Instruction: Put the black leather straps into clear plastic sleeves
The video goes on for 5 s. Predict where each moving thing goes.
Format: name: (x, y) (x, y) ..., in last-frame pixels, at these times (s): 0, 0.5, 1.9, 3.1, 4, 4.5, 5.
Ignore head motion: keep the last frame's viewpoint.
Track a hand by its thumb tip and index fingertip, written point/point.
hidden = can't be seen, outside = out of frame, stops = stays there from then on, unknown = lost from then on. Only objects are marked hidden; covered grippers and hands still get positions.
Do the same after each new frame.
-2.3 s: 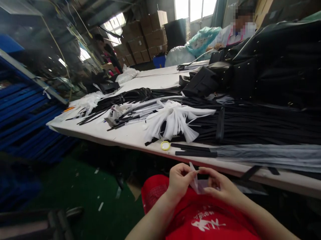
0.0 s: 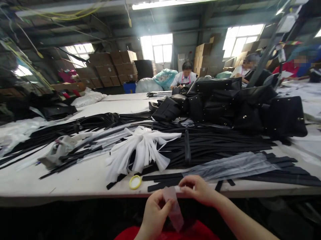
clear plastic sleeve: (174, 208) (173, 210) (182, 212) (180, 215) (188, 207) (189, 205) (204, 196)
black leather strap: hidden hidden (209, 171) (207, 171) (197, 179) (193, 196) (210, 187)
left hand: (174, 199)/(172, 205) (175, 204)/(172, 209) (183, 220)/(180, 220) (188, 209)/(183, 215) (193, 196)/(190, 204) (195, 195)/(192, 202) (200, 233)/(195, 230)
right hand: (182, 183)/(182, 185) (202, 148)/(196, 145) (200, 177)/(194, 178) (197, 175)/(189, 178) (197, 173)/(190, 174) (198, 175)/(188, 177) (220, 166)/(214, 165)

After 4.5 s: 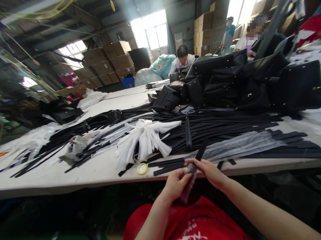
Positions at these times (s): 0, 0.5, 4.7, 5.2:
clear plastic sleeve: (188, 183) (202, 175) hidden hidden
black leather strap: (192, 176) (207, 167) hidden hidden
clear plastic sleeve: hidden hidden (211, 185) (175, 204)
left hand: (193, 175)/(192, 181) (199, 205)/(196, 203) (199, 183)/(197, 186) (168, 187)/(167, 193)
right hand: (195, 158)/(187, 160) (217, 147)/(212, 147) (234, 172)/(230, 167) (170, 203)/(174, 214)

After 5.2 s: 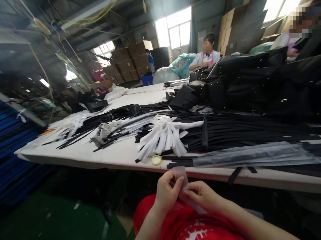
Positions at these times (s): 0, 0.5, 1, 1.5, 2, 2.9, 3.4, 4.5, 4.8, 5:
clear plastic sleeve: (188, 195) (201, 194) (201, 191) (206, 174) (245, 195) (213, 197) (206, 194) (195, 190) (201, 187) (204, 181)
black leather strap: hidden hidden (252, 127) (261, 132) (260, 164) (230, 160) (225, 161) (216, 161) (214, 163) (212, 159)
left hand: (183, 178)/(181, 183) (190, 180)/(183, 184) (190, 180)/(184, 184) (223, 157)/(223, 156) (244, 199)/(241, 202) (202, 194)/(197, 191) (205, 186)/(201, 187) (209, 177)/(204, 182) (211, 177)/(206, 182) (211, 171)/(206, 175)
right hand: (183, 193)/(186, 204) (217, 138)/(212, 137) (243, 129)/(231, 123) (267, 134)/(255, 122) (247, 171)/(230, 169) (227, 160)/(220, 160) (214, 167)/(208, 169) (215, 159)/(205, 159) (221, 151)/(210, 152) (211, 159)/(202, 158)

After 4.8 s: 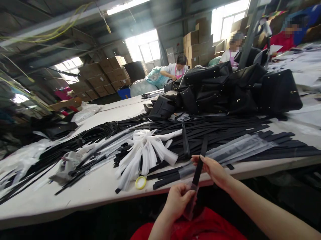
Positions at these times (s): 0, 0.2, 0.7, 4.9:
clear plastic sleeve: (190, 205) (190, 198) (190, 195) hidden
black leather strap: (198, 173) (194, 170) (192, 181) hidden
left hand: (197, 190)/(194, 196) (195, 184)/(193, 189) (196, 180)/(194, 183) (172, 141)/(173, 141)
right hand: (200, 160)/(192, 161) (193, 171)/(185, 171) (195, 165)/(186, 165) (149, 153)/(142, 151)

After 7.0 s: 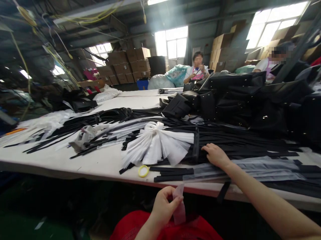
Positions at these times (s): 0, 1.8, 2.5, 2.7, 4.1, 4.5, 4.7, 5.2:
clear plastic sleeve: (179, 204) (194, 200) (189, 205) (190, 200) (192, 196) (192, 200) stops
black leather strap: hidden (233, 173) (233, 175) (232, 177) (212, 173) (207, 177) (207, 179) (201, 185)
left hand: (183, 197)/(177, 201) (201, 205)/(196, 206) (192, 210)/(187, 207) (193, 213)/(186, 208) (197, 194)/(193, 202) (198, 187)/(198, 200) stops
right hand: (210, 152)/(203, 150) (212, 175)/(204, 179) (219, 176)/(211, 177) (220, 177)/(211, 178) (210, 169)/(201, 169) (205, 174)/(196, 175) (210, 170)/(202, 170) (212, 163)/(203, 164)

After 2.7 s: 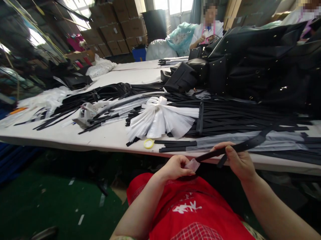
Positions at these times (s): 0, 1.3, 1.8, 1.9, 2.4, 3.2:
black leather strap: (238, 147) (217, 144) (210, 148) (210, 149) (205, 154) (202, 160)
left hand: (196, 176)/(189, 172) (200, 162)/(195, 168) (201, 156)/(200, 166) (203, 158)/(200, 167) (202, 157)/(200, 166) (203, 155)/(201, 163)
right hand: (226, 147)/(216, 148) (216, 140)/(205, 141) (209, 145)/(199, 146) (215, 142)/(206, 142) (218, 135)/(207, 137) (206, 149)/(197, 150)

